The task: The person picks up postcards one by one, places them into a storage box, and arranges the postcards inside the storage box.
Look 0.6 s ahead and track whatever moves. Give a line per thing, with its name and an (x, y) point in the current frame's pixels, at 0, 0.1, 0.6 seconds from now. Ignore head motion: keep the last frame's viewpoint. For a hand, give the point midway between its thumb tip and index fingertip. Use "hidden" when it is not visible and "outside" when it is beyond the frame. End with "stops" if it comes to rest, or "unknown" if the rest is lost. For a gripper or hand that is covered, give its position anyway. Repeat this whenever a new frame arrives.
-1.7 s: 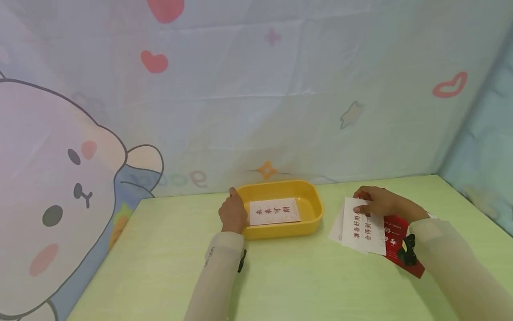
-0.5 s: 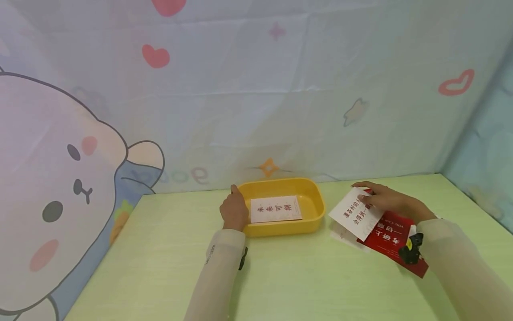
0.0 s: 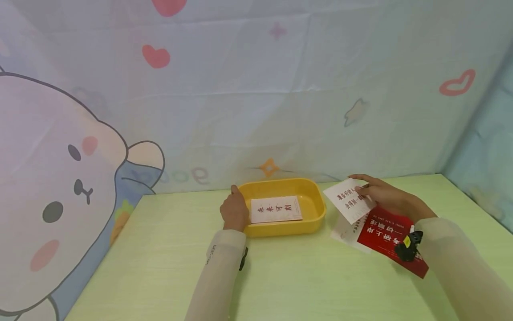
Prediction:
white postcard with two lines of red text: (350, 200) (345, 198) (326, 188)
right hand: (351, 182) (351, 181) (338, 177)

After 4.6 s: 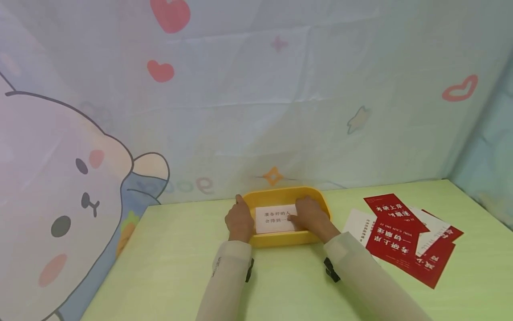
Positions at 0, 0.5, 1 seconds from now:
right hand: (298, 209) (299, 199) (306, 189)

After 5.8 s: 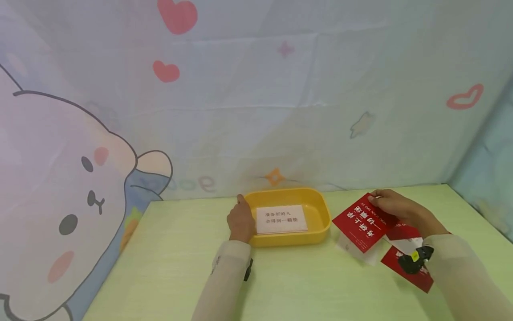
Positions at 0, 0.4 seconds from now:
red postcard with white text: (365, 222) (351, 208)
right hand: (367, 197) (358, 190)

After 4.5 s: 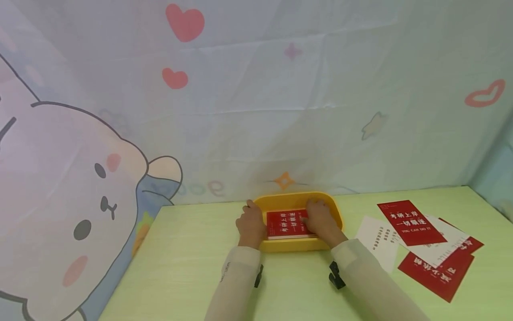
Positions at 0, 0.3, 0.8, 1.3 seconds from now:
right hand: (308, 209) (307, 213) (310, 210) (330, 189)

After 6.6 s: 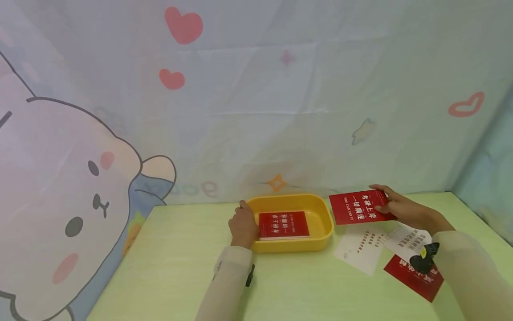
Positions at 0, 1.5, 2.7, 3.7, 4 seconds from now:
red postcard with white text: (362, 207) (297, 204) (284, 221) stops
right hand: (370, 194) (311, 195) (298, 209) (298, 215) (298, 215)

